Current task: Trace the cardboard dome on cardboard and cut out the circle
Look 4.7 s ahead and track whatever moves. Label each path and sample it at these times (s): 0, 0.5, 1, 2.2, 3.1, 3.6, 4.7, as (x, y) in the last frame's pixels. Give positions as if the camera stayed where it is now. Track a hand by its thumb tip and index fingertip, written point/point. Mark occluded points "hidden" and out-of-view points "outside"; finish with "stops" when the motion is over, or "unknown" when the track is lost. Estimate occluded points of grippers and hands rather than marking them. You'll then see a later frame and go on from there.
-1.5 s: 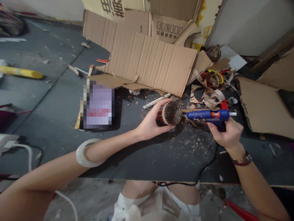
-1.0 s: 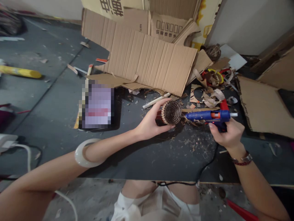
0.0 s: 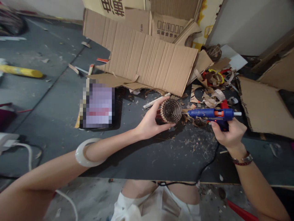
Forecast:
blue hot glue gun: (215, 115) (211, 117) (211, 117) (206, 120) (210, 118) (206, 118) (205, 118)
left hand: (175, 126)/(171, 99) (175, 126)/(172, 99) (175, 127)/(172, 100) (176, 130)/(175, 102) (175, 129)/(175, 103) (175, 130)/(175, 103) (176, 132)/(177, 104)
right hand: (210, 122)/(216, 117) (208, 124)/(213, 118) (207, 124)/(212, 119) (204, 127)/(209, 120) (206, 125)/(211, 121) (205, 125)/(209, 119) (205, 125)/(208, 119)

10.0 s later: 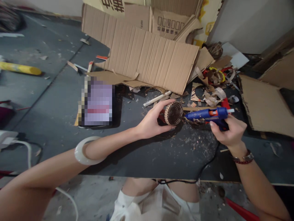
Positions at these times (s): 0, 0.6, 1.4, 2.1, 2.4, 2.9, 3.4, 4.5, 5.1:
blue hot glue gun: (210, 115) (209, 115) (214, 114) (214, 113) (214, 114) (216, 114) (215, 113) (215, 114) (214, 116)

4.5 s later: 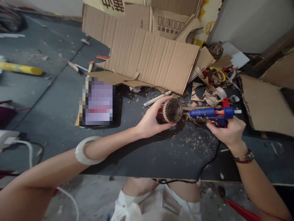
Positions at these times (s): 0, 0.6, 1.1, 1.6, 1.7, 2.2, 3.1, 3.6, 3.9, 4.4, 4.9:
blue hot glue gun: (215, 114) (214, 115) (214, 116) (212, 114) (211, 117) (207, 118) (210, 115) (209, 119) (207, 119) stops
right hand: (209, 119)/(216, 117) (209, 120)/(214, 117) (208, 121)/(214, 118) (207, 120)/(214, 119) (205, 122)/(212, 120) (203, 122)/(208, 116) (205, 120)/(209, 114) (203, 122)/(207, 116) stops

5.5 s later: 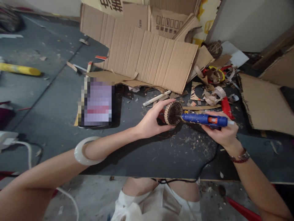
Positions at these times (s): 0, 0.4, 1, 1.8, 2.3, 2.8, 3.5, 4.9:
blue hot glue gun: (209, 120) (207, 118) (207, 116) (209, 116) (212, 113) (212, 113) (214, 112) (219, 105)
left hand: (174, 128)/(176, 101) (174, 128)/(176, 101) (174, 128)/(176, 101) (174, 127)/(175, 100) (174, 126)/(175, 99) (174, 126)/(175, 99) (174, 125)/(173, 98) (175, 127)/(165, 101)
right hand: (201, 122)/(205, 114) (201, 122)/(204, 114) (202, 120)/(205, 113) (204, 120)/(208, 114) (206, 118)/(211, 113) (206, 118)/(212, 114) (207, 118)/(214, 115) (211, 111)/(219, 108)

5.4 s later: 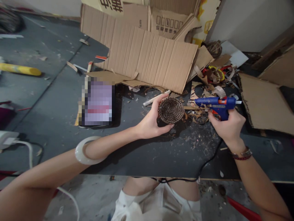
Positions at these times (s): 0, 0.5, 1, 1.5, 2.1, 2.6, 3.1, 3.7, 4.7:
blue hot glue gun: (218, 105) (224, 104) (207, 118) (204, 119) (209, 115) (203, 114) (204, 119) (193, 123) (194, 122)
left hand: (173, 126)/(170, 95) (175, 126)/(173, 98) (175, 129)/(177, 103) (175, 129)/(178, 104) (176, 129)/(178, 103) stops
right hand: (210, 111)/(218, 109) (211, 111)/(222, 107) (202, 121)/(206, 114) (202, 122)/(202, 114) (199, 121)/(208, 112) (204, 123)/(207, 115) (203, 126)/(206, 115) (200, 129)/(198, 117) (199, 129)/(200, 117)

